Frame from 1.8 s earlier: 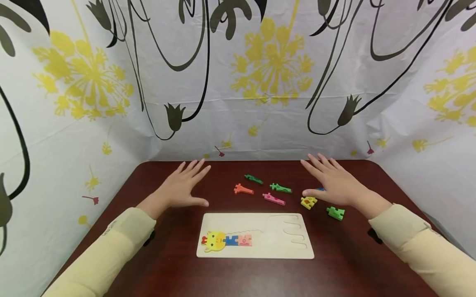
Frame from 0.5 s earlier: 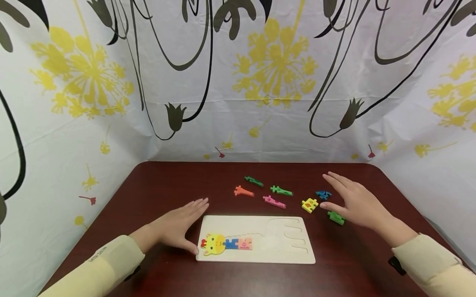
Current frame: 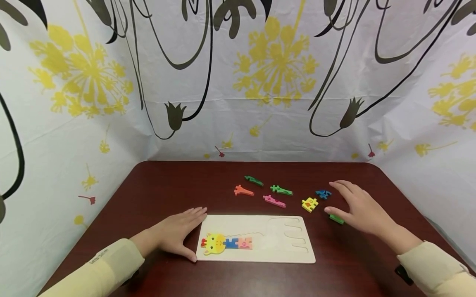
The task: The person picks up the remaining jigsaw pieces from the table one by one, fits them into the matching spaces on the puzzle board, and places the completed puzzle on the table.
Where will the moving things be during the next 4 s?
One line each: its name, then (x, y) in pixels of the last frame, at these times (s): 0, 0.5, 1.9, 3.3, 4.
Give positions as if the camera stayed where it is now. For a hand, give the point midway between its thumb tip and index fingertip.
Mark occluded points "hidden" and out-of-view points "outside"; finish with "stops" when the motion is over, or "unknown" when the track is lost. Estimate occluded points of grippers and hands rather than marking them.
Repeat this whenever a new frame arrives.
right hand: (332, 197) (338, 201) (345, 218) (346, 219) (347, 215)

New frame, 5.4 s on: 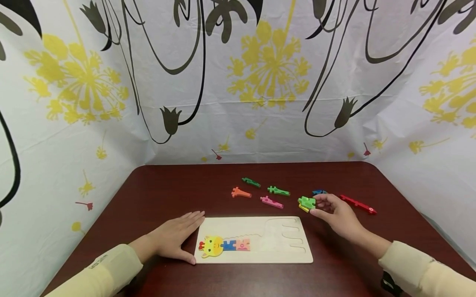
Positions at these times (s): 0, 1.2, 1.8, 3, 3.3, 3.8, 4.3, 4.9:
light green square jigsaw piece: (307, 203) (274, 219) (265, 229) (257, 240) (257, 241) stops
right hand: (317, 204) (283, 222) (274, 231) (267, 241) (266, 242) stops

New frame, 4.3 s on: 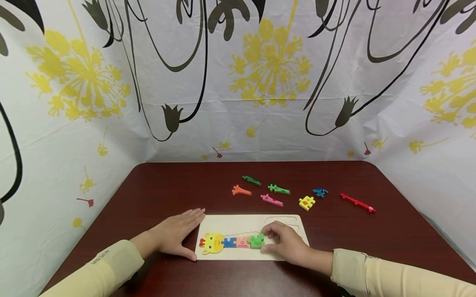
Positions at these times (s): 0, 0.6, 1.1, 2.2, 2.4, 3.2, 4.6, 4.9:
right hand: (265, 242) (264, 241) (265, 243) (265, 243) (265, 243) (269, 231) (301, 200) (315, 194)

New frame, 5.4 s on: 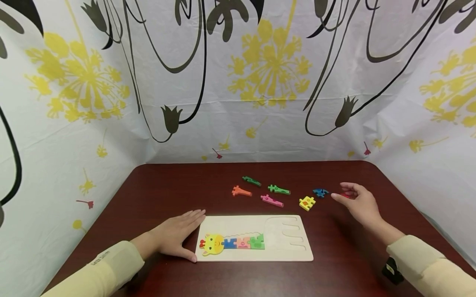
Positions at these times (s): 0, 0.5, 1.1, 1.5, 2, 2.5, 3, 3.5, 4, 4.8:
long red jigsaw piece: (349, 196) (349, 196) (349, 196) (349, 196) (349, 196) (349, 196) (361, 203) (362, 204) (361, 203) (360, 195)
right hand: (342, 189) (358, 188) (367, 193) (371, 200) (373, 206) (373, 208) (372, 210) (372, 211) (373, 209) (371, 202)

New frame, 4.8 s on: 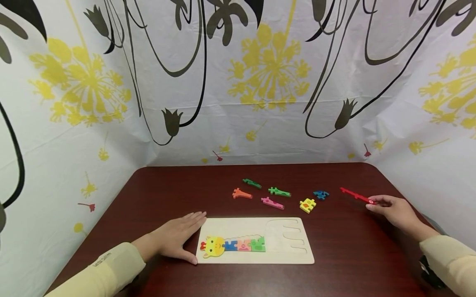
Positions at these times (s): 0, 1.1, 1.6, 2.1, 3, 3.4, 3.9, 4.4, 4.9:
long red jigsaw piece: (359, 196) (333, 189) (319, 191) (308, 194) (288, 200) (279, 205) (270, 209) (260, 213) (251, 218)
right hand: (372, 203) (345, 194) (332, 196) (322, 200) (303, 206) (295, 210) (285, 213) (276, 217) (266, 222)

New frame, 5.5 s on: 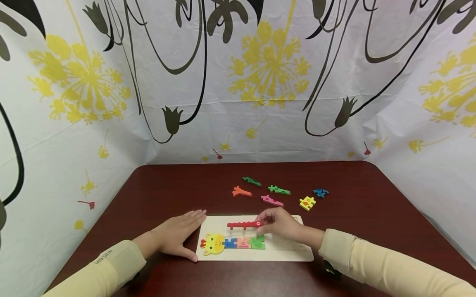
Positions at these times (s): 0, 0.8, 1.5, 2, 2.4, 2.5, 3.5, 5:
long red jigsaw piece: (245, 224) (244, 231) (243, 233) stops
right hand: (260, 228) (258, 232) (257, 234) (257, 236) (257, 236) (257, 236) (257, 236) (268, 214)

